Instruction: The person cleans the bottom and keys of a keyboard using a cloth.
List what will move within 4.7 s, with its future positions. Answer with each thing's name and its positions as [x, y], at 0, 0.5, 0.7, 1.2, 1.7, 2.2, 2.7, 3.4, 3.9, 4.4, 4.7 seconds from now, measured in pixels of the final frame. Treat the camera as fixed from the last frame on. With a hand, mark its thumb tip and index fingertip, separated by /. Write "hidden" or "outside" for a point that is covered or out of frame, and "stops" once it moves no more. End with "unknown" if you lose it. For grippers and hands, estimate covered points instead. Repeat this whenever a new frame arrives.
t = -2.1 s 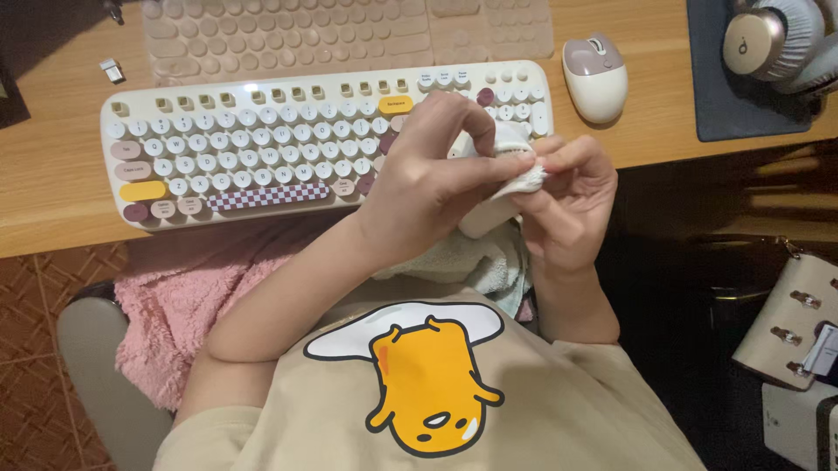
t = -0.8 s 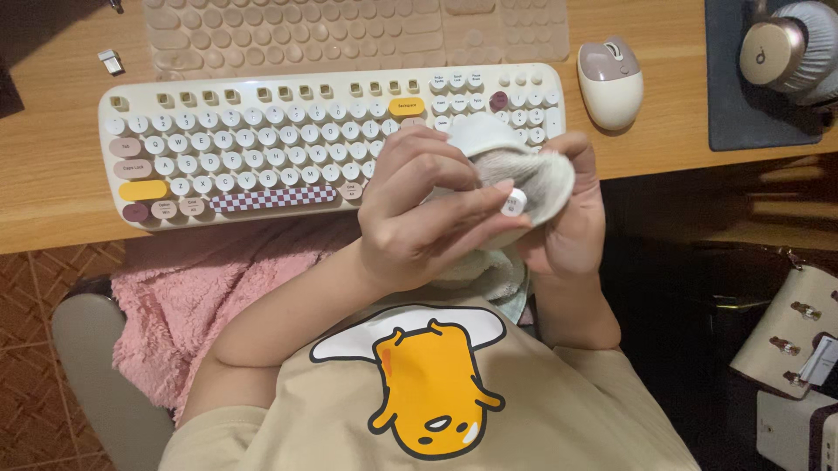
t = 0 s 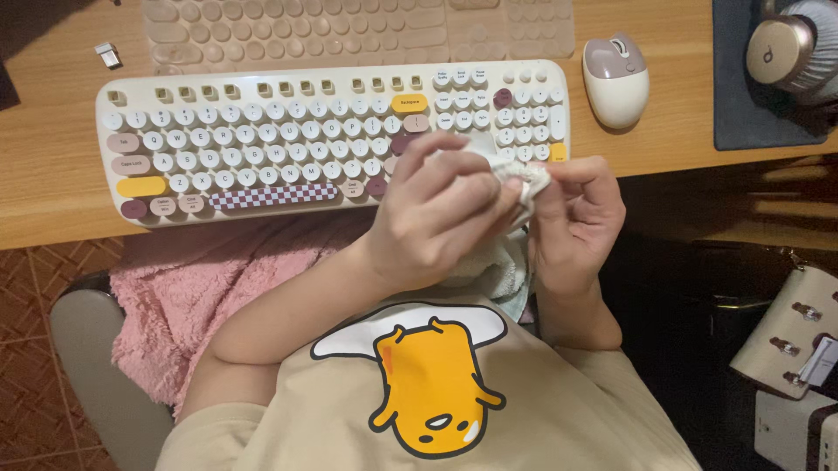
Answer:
grey-white sock-like cloth: [511, 173] [516, 158] [535, 170] [697, 129] [610, 113] stops
pale mint terry towel: [498, 275] [498, 275] [498, 275] [498, 275] [498, 275] [448, 231] [462, 249] [452, 227] [465, 218] [467, 207] [462, 209]
round white keycap: [516, 186] [522, 184] [525, 184] [433, 98] [411, 87] [486, 193] [476, 212] hidden hidden [453, 159] [433, 76]
left hand: [509, 204]/[516, 179] [514, 199]/[522, 166] [511, 195]/[521, 166] [442, 106]/[433, 73] [415, 104]/[406, 67] [463, 196]/[475, 169] [467, 220]/[463, 157] [458, 200]/[452, 125] [462, 198]/[443, 82] [458, 170]/[450, 92] [427, 92]/[441, 52]
right hand: [543, 180]/[547, 180] [532, 184]/[549, 182] [553, 172]/[561, 171] [759, 165]/[766, 129] [474, 247]/[476, 208] [521, 189]/[530, 168] [522, 202]/[549, 183] [493, 201]/[468, 189] [486, 186]/[478, 171] [489, 178]/[495, 167] [507, 172]/[503, 156]

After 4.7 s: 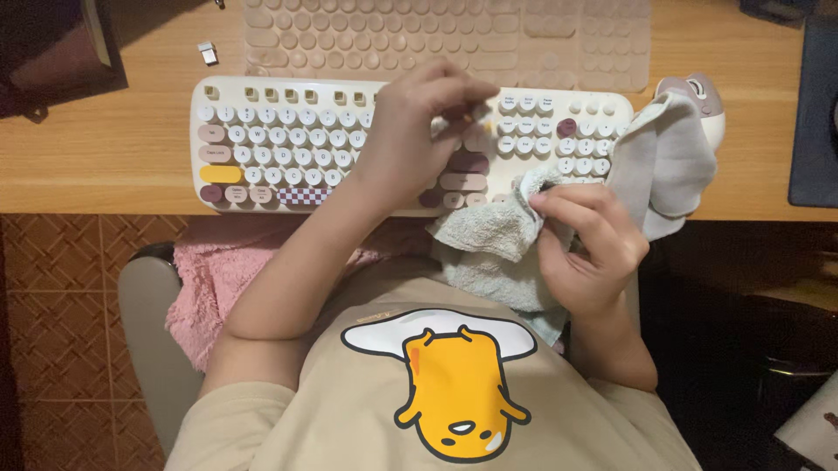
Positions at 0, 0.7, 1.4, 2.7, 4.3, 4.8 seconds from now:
pale mint terry towel: [498, 246] [500, 246] [498, 245] [492, 243] [501, 260] [526, 298]
left hand: [476, 128]/[493, 94] [467, 96]/[480, 87] [471, 99]/[481, 96] [475, 94]/[487, 88] [467, 86]/[476, 87] [462, 26]/outside
right hand: [546, 211]/[544, 197] [540, 213]/[539, 194] [535, 213]/[532, 196] [531, 217]/[526, 202] [532, 231]/[529, 217] [650, 208]/[661, 203]

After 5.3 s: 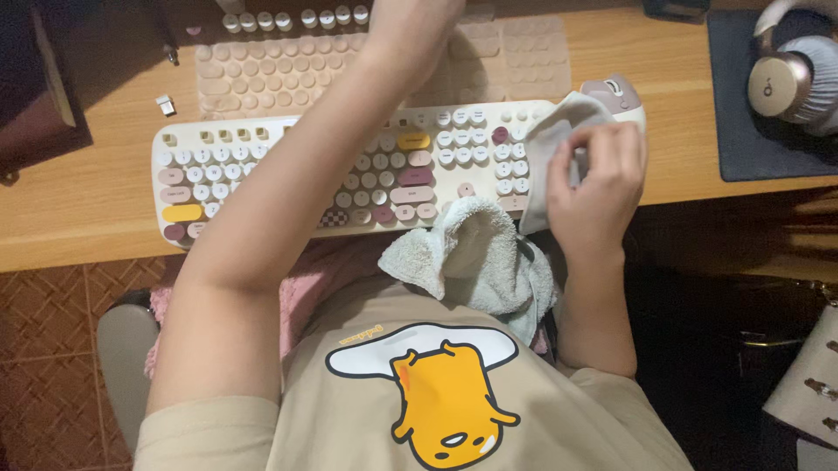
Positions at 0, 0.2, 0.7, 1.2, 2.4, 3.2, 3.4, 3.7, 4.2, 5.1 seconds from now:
grey-white sock-like cloth: [560, 141] [560, 146] [575, 151] [536, 138] [527, 138] [525, 127] [526, 133] [522, 129] [525, 137] [522, 138]
left hand: [425, 21]/[441, 8] [482, 64]/[492, 62] [516, 144]/[519, 120] [517, 156]/[521, 120] [516, 161]/[513, 139] [514, 157]/[477, 115] [517, 163]/[478, 121] [516, 156]/[472, 103] [522, 164]/[508, 131] [515, 162]/[500, 135]
right hand: [561, 143]/[575, 150] [517, 150]/[592, 108] [628, 167]/[614, 129] [537, 160]/[558, 149] [532, 154]/[557, 134] [533, 162]/[559, 141] [537, 152]/[558, 152] [547, 144]/[558, 126] [549, 147]/[559, 153] [527, 161]/[552, 139]

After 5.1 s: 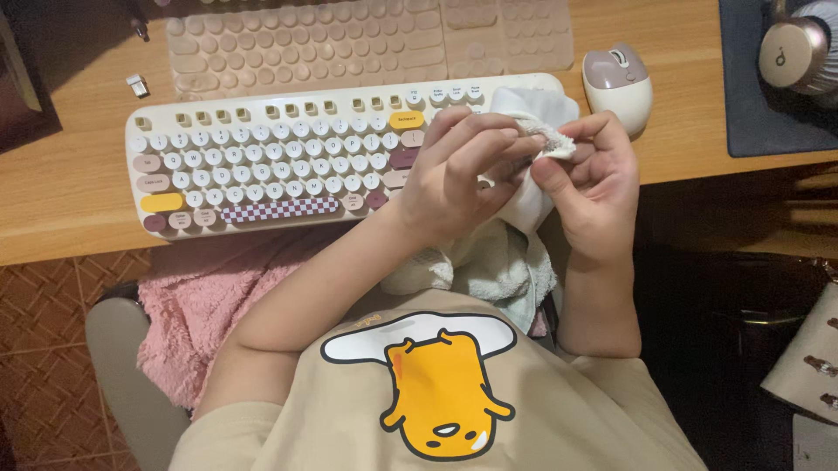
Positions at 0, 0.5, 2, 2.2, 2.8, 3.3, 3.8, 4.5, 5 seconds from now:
grey-white sock-like cloth: [534, 137] [531, 147] [715, 129] [720, 121] [703, 121] stops
pale mint terry towel: [482, 266] [482, 266] [482, 266] [482, 266] [425, 266] [431, 249] [430, 228] [420, 227] [407, 259]
round white keycap: hidden [541, 148] [512, 137] [500, 140] [398, 153] hidden hidden hidden hidden
left hand: [526, 161]/[511, 137] [539, 159]/[515, 138] [503, 159]/[464, 71] [495, 160]/[494, 128] [402, 169]/[389, 146] [451, 225]/[447, 202] [438, 221]/[443, 205] [446, 213]/[454, 190] [451, 216]/[456, 195]
right hand: [539, 159]/[565, 133] [563, 142]/[558, 129] outside/[837, 123] [779, 82]/[797, 54] [477, 262]/[473, 239] [459, 230]/[480, 175] [467, 214]/[482, 190] [460, 211]/[470, 167] [480, 208]/[493, 182]

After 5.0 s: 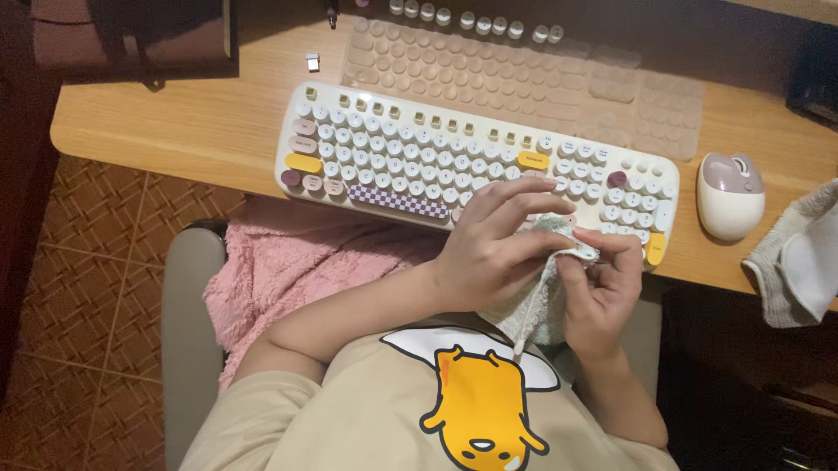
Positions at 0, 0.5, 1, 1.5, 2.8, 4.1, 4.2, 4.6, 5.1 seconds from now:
grey-white sock-like cloth: [799, 255] [799, 255] [799, 255] [799, 255] [799, 255] [799, 255] [799, 255] [836, 198] [730, 201]
pale mint terry towel: [540, 288] [547, 282] [545, 279] [538, 268] [543, 243] [636, 301] stops
round white keycap: hidden hidden [563, 199] [556, 159] hidden hidden [601, 136] stops
round white keycap: [555, 34] [555, 34] [555, 34] [555, 34] [555, 34] hidden hidden [644, 162] [663, 204]
left hand: [550, 259]/[565, 241] [540, 241]/[553, 218] [541, 225]/[552, 195] [525, 189]/[541, 163] [517, 158]/[532, 150] [559, 49]/[561, 41] [559, 52]/[560, 44] [638, 170]/[649, 157] [649, 211]/[676, 169]
right hand: [566, 258]/[587, 238] [590, 252]/[601, 234] [564, 271]/[575, 244] [552, 279]/[563, 250] [543, 287]/[551, 251] [703, 301]/[707, 274] [817, 250]/[835, 249] [810, 205]/outside [696, 214]/[684, 221]

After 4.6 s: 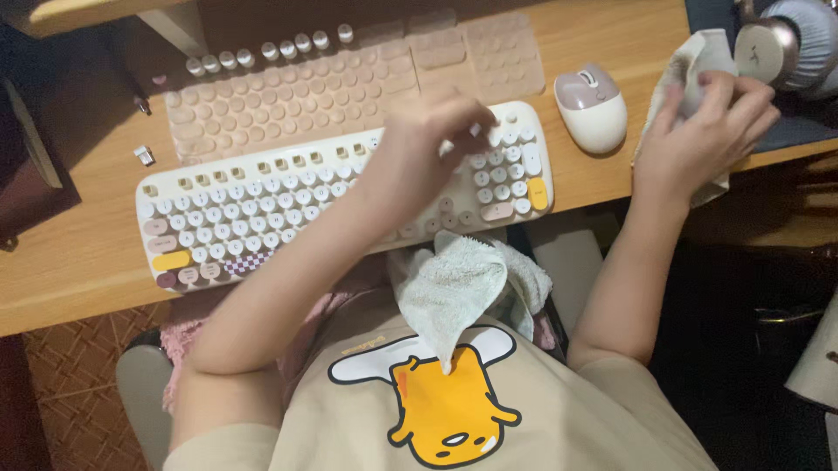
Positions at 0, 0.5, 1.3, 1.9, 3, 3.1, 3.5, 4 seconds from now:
grey-white sock-like cloth: [687, 85] [548, 146] [480, 158] [477, 161] [470, 163] [470, 163] [471, 164] hidden
round white keycap: [479, 131] [491, 173] hidden hidden hidden hidden hidden [437, 178]
left hand: [478, 140]/[478, 126] [491, 179]/[483, 137] [469, 191]/[441, 153] [479, 199]/[451, 164] [476, 215]/[485, 205] [477, 214]/[489, 208] [473, 213]/[479, 207] [441, 190]/[437, 159]
right hand: [678, 96]/[704, 88] [540, 163]/[540, 171] [492, 180]/[503, 169] [491, 188]/[503, 179] [483, 206]/[492, 171] [484, 206]/[489, 173] [510, 180]/[514, 154] unknown

